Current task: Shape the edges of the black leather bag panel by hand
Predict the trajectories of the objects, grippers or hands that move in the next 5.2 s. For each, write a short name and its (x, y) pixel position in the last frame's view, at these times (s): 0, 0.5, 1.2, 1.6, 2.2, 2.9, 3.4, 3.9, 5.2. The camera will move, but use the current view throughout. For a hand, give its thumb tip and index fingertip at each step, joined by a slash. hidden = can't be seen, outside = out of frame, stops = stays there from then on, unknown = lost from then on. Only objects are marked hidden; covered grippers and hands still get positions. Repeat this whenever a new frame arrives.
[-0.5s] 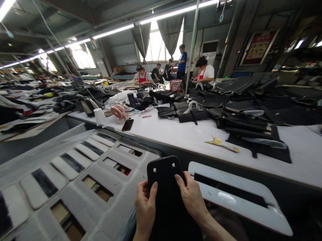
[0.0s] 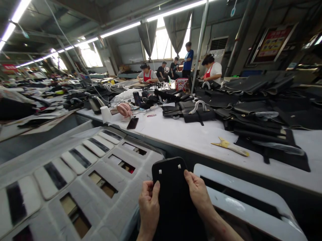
black leather bag with studded base panel: (174, 201) (176, 205) (179, 206) (178, 206) (183, 215) (191, 224) (187, 228) (184, 213) (189, 205)
left hand: (159, 183)/(158, 186) (160, 189)/(160, 191) (159, 170)/(172, 163) (175, 167)/(174, 164) (185, 181)/(187, 166) (192, 184)/(192, 169) (179, 164)/(184, 161) (174, 179)/(174, 162) (176, 178)/(173, 166)
right hand: (186, 171)/(186, 185) (189, 176)/(185, 183) (183, 174)/(180, 161) (184, 177)/(184, 184) (188, 190)/(178, 190) (204, 232)/(187, 220) outside (181, 172)/(179, 175) (202, 163)/(204, 158)

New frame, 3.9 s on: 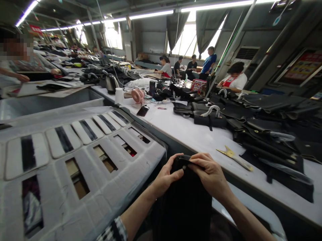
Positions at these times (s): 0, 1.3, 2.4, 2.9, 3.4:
black leather bag with studded base panel: (186, 201) (190, 196) (193, 181) stops
left hand: (183, 168)/(183, 154) (182, 169)/(180, 159) (191, 160)/(186, 155) (195, 162)/(191, 162) (195, 162)/(187, 164)
right hand: (189, 164)/(187, 167) (212, 162)/(213, 159) (211, 169)/(210, 179) (209, 169)/(208, 180) (209, 164)/(209, 175)

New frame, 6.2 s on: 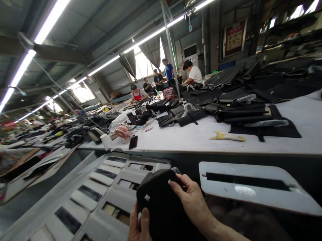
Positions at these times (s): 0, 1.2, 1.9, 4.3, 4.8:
black leather bag with studded base panel: (164, 208) (172, 205) (176, 207) (197, 198) (204, 201)
right hand: (171, 181)/(168, 180) (179, 177)/(183, 182) (183, 179)/(185, 180) (214, 178)/(207, 173) (210, 169)/(203, 166)

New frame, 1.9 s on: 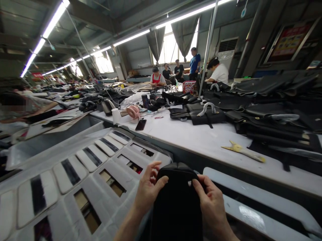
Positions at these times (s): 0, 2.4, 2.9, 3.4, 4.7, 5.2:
black leather bag with studded base panel: (177, 204) (210, 209) (215, 214) (220, 212) (198, 201) (194, 206)
right hand: (192, 179)/(191, 181) (238, 196)/(224, 185) (233, 183)/(221, 176) (240, 183)/(226, 173) (220, 188)/(218, 194) (202, 181)/(199, 186)

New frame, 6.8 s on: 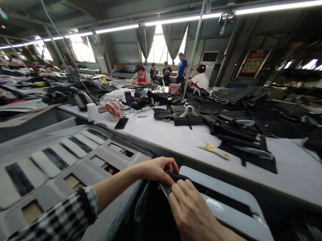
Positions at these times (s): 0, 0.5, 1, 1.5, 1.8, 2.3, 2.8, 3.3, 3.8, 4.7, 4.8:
black leather bag with studded base panel: (162, 212) (163, 210) (167, 211) (167, 198) (169, 197) (168, 196) (166, 198) (162, 200) (166, 201) (165, 200) (164, 200)
left hand: (173, 185)/(177, 174) (173, 187)/(179, 173) (171, 174)/(177, 170) (161, 164)/(171, 169) (168, 174)/(172, 169) (167, 174)/(171, 170) (153, 171)/(154, 165) (150, 176)/(150, 168) (156, 176)/(154, 170) (153, 173)/(153, 172) (153, 173)/(153, 172)
right hand: (178, 202)/(170, 203) (177, 187)/(172, 193) (174, 193)/(168, 193) (182, 179)/(185, 185) (183, 176)/(187, 184) (178, 179)/(183, 178) (179, 174)/(184, 179) (179, 170)/(179, 174) (181, 175)/(183, 177) (178, 179)/(181, 180) (177, 177)/(179, 176)

